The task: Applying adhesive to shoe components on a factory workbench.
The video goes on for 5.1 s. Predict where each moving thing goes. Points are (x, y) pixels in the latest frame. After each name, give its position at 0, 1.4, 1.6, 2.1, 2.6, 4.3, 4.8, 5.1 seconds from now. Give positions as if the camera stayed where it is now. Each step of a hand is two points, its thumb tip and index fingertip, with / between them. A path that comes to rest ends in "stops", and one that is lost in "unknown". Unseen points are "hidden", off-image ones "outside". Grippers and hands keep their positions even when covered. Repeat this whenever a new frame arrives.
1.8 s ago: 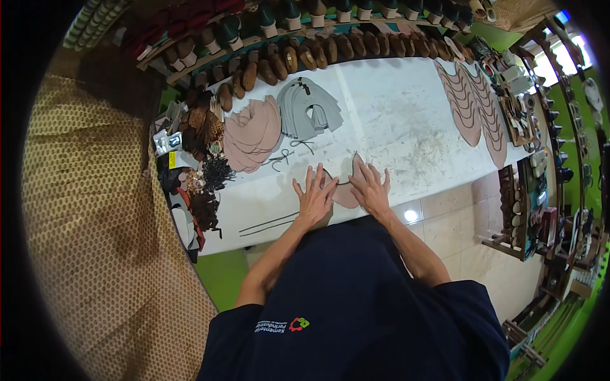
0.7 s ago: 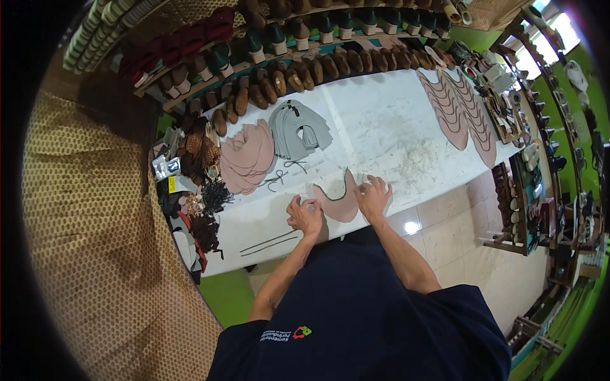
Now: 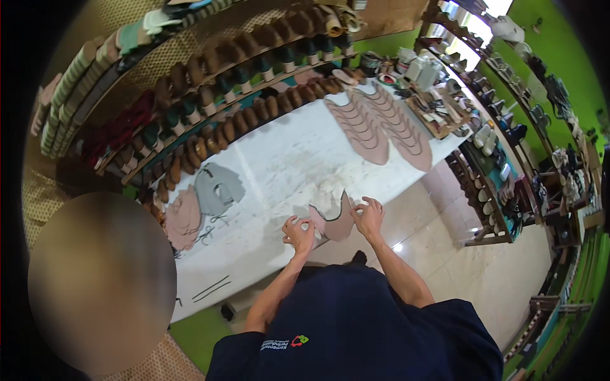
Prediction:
pink U-shaped shoe upper with black trim: (336, 228) (382, 166) (381, 166) (382, 167) (386, 162) stops
left hand: (314, 223)/(311, 224) (356, 168)/(353, 170) (355, 168)/(351, 169) (355, 170)/(351, 172) (354, 168)/(348, 168) (321, 254)/(300, 246) (264, 291)/(241, 287) (239, 282)/(218, 275)
right hand: (351, 212)/(355, 209) (390, 153)/(391, 151) (389, 153)/(390, 152) (390, 154)/(391, 154) (390, 153)/(391, 146) (325, 228)/(321, 222) (266, 259)/(265, 255) (232, 241)/(232, 237)

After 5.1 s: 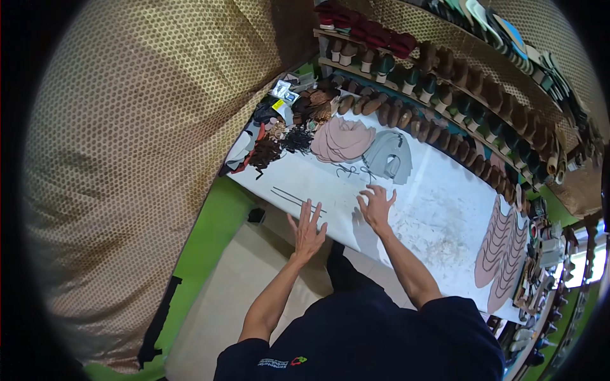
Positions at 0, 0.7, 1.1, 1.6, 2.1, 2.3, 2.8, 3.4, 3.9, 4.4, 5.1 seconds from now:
pink U-shaped shoe upper: hidden (340, 144) (341, 139) (354, 92) (382, 134) (380, 175) (366, 221) stops
thin black trim strip: (296, 199) (296, 199) (296, 199) (296, 199) (296, 199) (296, 199) (296, 199) (296, 199) (302, 199) (354, 224) (367, 224)
left hand: (325, 226)/(320, 203) (330, 175)/(326, 164) (343, 164)/(342, 153) (345, 166)/(344, 151) (358, 163)/(359, 135) (359, 174)/(364, 148) (342, 212)/(353, 203) (311, 205)/(316, 199) (326, 219)/(331, 213) (337, 223)/(336, 221) (346, 205)/(355, 204)
right hand: (359, 199)/(361, 196) (344, 156)/(346, 153) (349, 139)/(350, 139) (366, 93)/(367, 91) (390, 137)/(393, 137) (396, 171)/(399, 172) (364, 243)/(366, 242) (336, 227)/(340, 225) (332, 215)/(335, 217) (373, 243)/(375, 242) (384, 247)/(390, 243)

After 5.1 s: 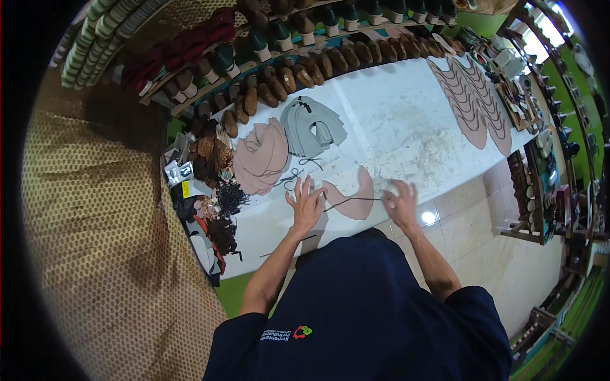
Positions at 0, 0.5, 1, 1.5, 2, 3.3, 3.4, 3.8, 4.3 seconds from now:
left hand: (320, 201)/(326, 192) (315, 208)/(327, 190) (317, 205)/(326, 188) (317, 204)/(328, 189) (317, 205)/(328, 191) (331, 190)/(329, 182) (332, 189)/(329, 184) (328, 188)/(327, 187) (325, 194)/(325, 188)
right hand: (383, 200)/(384, 192) (333, 208)/(335, 203) (346, 178)/(346, 175) (344, 177)/(344, 172) (345, 179)/(346, 173) (336, 183)/(337, 182) (336, 184)/(337, 182) (331, 190)/(332, 183) (333, 184)/(335, 183)

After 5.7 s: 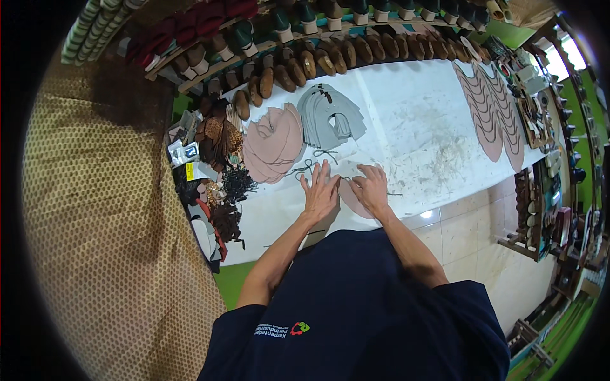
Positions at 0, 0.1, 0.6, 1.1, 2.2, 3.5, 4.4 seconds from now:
left hand: (334, 190)/(338, 176) (334, 190)/(338, 176) (336, 189)/(341, 176) (337, 190)/(342, 176) (337, 192)/(345, 177) (339, 192)/(347, 179) (340, 196)/(352, 181)
right hand: (352, 183)/(355, 179) (352, 182)/(355, 179) (353, 182)/(355, 178) (355, 185)/(359, 184) (357, 185)/(361, 186) (356, 195)/(361, 191) (355, 192)/(358, 193)

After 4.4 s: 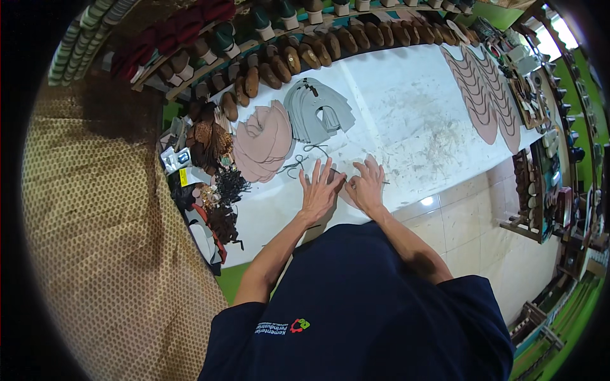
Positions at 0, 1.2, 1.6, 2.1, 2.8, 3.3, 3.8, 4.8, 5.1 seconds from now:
pink U-shaped shoe upper: (352, 199) (352, 199) (352, 199) (352, 199) (352, 199) (352, 199) (363, 197) (366, 199) (368, 200)
left hand: (334, 189)/(344, 174) (336, 189)/(346, 178) (334, 191)/(347, 179) (335, 191)/(348, 180) (335, 193)/(351, 182) (346, 197)/(350, 183) stops
right hand: (348, 185)/(352, 185) (353, 191)/(353, 188) (355, 189)/(359, 190) (356, 188)/(358, 187) (355, 187)/(357, 186) (368, 187)/(371, 177) (388, 185)/(391, 184) (374, 189)/(374, 185) (372, 186)/(373, 184)

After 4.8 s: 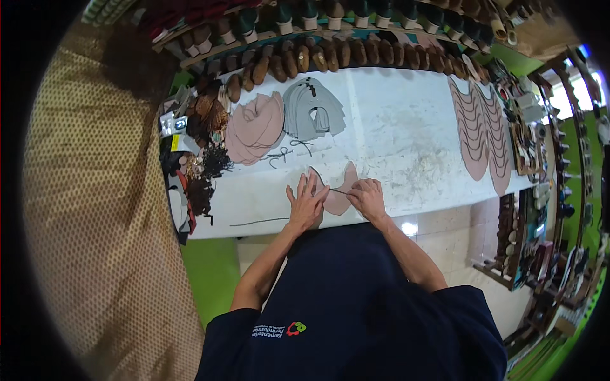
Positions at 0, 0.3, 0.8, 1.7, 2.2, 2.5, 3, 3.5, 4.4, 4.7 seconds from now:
left hand: (321, 200)/(327, 184) (322, 203)/(328, 186) (324, 201)/(329, 186) (331, 204)/(336, 186) (334, 203)/(339, 185) (337, 203)/(340, 187) (337, 202)/(340, 185) stops
right hand: (349, 196)/(350, 193) (348, 193)/(350, 192) (349, 187)/(350, 185) (348, 184)/(349, 181) (348, 183)/(349, 180) (353, 191)/(355, 186) (354, 181)/(355, 177) (353, 178)/(355, 175) (349, 174)/(350, 171) (348, 174)/(348, 171)

